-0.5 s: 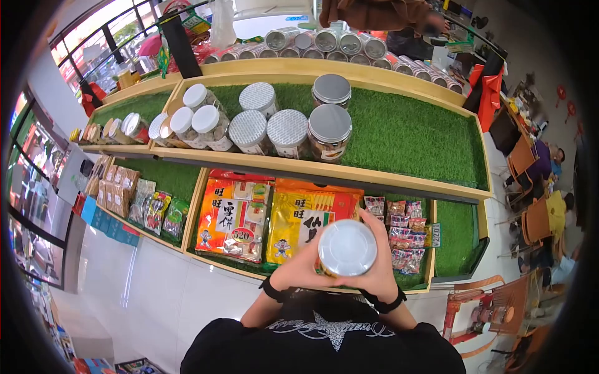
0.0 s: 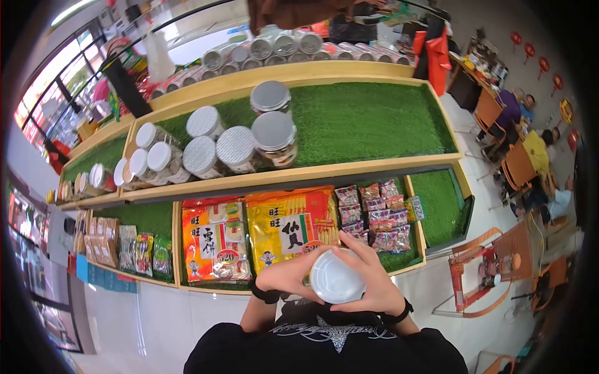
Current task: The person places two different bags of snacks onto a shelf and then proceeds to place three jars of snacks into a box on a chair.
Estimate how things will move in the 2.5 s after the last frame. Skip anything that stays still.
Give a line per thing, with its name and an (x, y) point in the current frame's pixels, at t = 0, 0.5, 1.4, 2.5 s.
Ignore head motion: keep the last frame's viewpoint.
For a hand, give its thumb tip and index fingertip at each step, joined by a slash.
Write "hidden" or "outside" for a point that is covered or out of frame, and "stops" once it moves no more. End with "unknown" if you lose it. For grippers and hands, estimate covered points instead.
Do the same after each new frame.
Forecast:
snack jar with silver lid: (338, 276) (439, 299) (499, 347) (521, 272)
left hand: (322, 305)/(339, 248) (417, 323)/(442, 275) (488, 353)/(504, 339) (513, 278)/(523, 266)
right hand: (334, 309)/(338, 250) (425, 322)/(462, 273) (491, 350)/(513, 341) (519, 272)/(528, 274)

